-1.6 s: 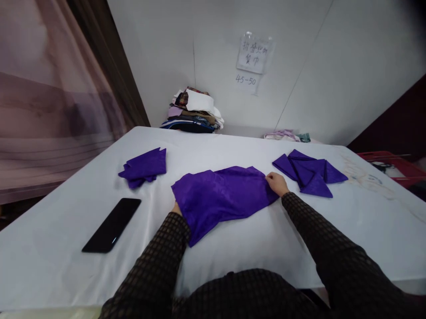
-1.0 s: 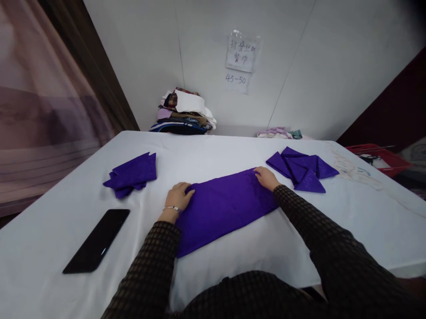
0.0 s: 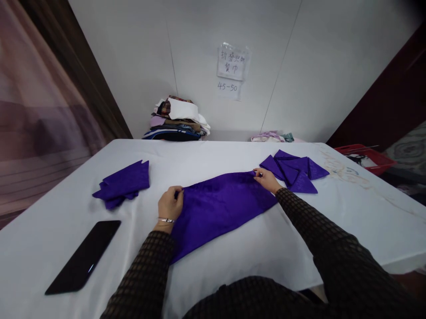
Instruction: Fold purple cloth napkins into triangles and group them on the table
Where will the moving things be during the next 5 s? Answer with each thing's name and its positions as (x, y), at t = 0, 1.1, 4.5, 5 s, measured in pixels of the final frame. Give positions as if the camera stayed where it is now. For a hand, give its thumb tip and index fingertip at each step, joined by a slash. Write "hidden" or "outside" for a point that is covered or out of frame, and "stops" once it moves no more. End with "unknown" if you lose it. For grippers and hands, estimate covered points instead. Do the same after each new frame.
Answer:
purple cloth napkin: (220, 207) (222, 207) (226, 215) (226, 215)
left hand: (181, 191)/(182, 190) (178, 198)/(178, 200) unknown
right hand: (256, 178)/(256, 178) (270, 181)/(270, 183) unknown

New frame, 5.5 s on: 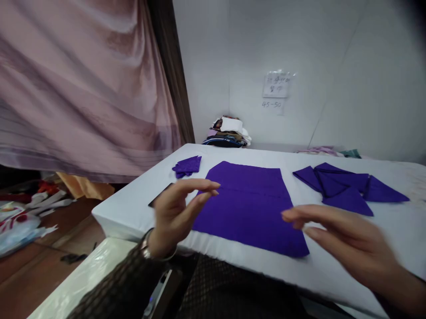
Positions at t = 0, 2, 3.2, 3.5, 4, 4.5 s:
purple cloth napkin: (246, 200) (242, 207) (242, 204) (239, 205) (240, 199) (240, 193)
left hand: (208, 199)/(209, 191) (205, 185)/(201, 185) (225, 174)/(222, 169) (225, 174)/(221, 169) (222, 170)/(219, 166) (222, 170)/(219, 166)

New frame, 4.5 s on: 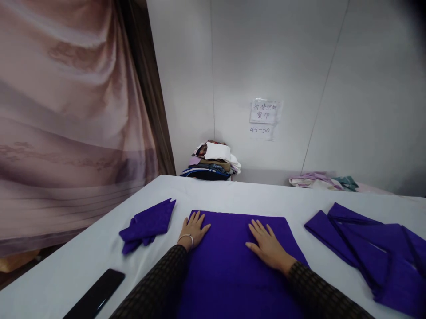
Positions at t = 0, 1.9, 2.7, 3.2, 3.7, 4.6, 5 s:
purple cloth napkin: (236, 266) outside outside outside (261, 306) (258, 288) (258, 288)
left hand: (208, 225)/(203, 214) outside outside outside (201, 256)/(196, 258) (196, 235)/(197, 234) (197, 230)/(195, 231)
right hand: (250, 241)/(251, 224) outside outside outside (326, 289)/(318, 273) (310, 255)/(307, 243) (313, 257)/(308, 243)

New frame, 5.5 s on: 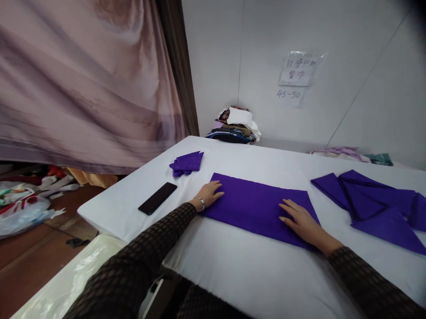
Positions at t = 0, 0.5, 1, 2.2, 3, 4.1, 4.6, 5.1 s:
left hand: (222, 192)/(221, 185) (230, 206)/(230, 192) (234, 225)/(236, 204) (215, 219)/(212, 202) (254, 251)/(250, 223) (239, 203)/(233, 189) (228, 187)/(221, 178) (230, 199)/(226, 187)
right hand: (281, 217)/(278, 206) (270, 236)/(265, 217) (303, 247)/(301, 227) (304, 258)/(306, 236) (303, 270)/(302, 244) unknown

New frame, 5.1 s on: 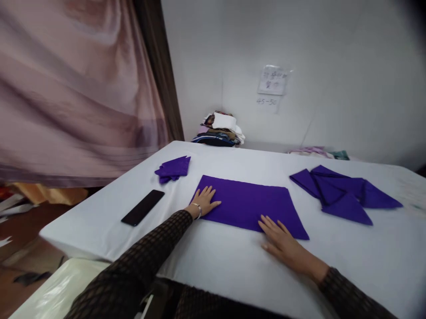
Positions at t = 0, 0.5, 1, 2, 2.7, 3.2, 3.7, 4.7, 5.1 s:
right hand: (264, 245)/(257, 223) (259, 198)/(263, 191) unknown

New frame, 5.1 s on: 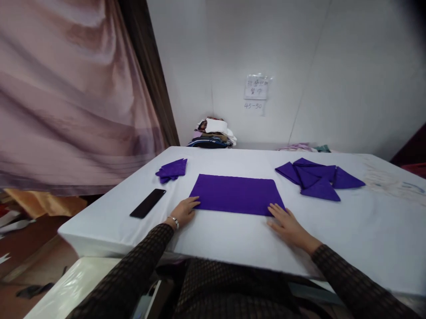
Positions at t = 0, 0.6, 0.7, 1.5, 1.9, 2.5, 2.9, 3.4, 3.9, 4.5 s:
purple cloth napkin: (236, 194) (234, 193) (233, 195) (232, 198) (234, 203) (240, 205) (243, 214) (258, 205) (263, 206) (264, 208)
left hand: (192, 211)/(201, 203) (193, 208)/(199, 205) (193, 210)/(199, 207) (192, 216)/(198, 212) (199, 229)/(206, 229) (213, 241)/(220, 241) (225, 218)/(226, 222) (230, 186)/(231, 201) (238, 196)/(238, 192) (238, 196)/(241, 191)
right hand: (271, 223)/(267, 209) (276, 215)/(264, 209) (276, 217)/(264, 211) (281, 217)/(272, 213) (289, 213)/(281, 209) (221, 251)/(216, 224) (235, 250)/(225, 250) (281, 203)/(280, 201) (287, 201)/(284, 197) (289, 204)/(289, 203)

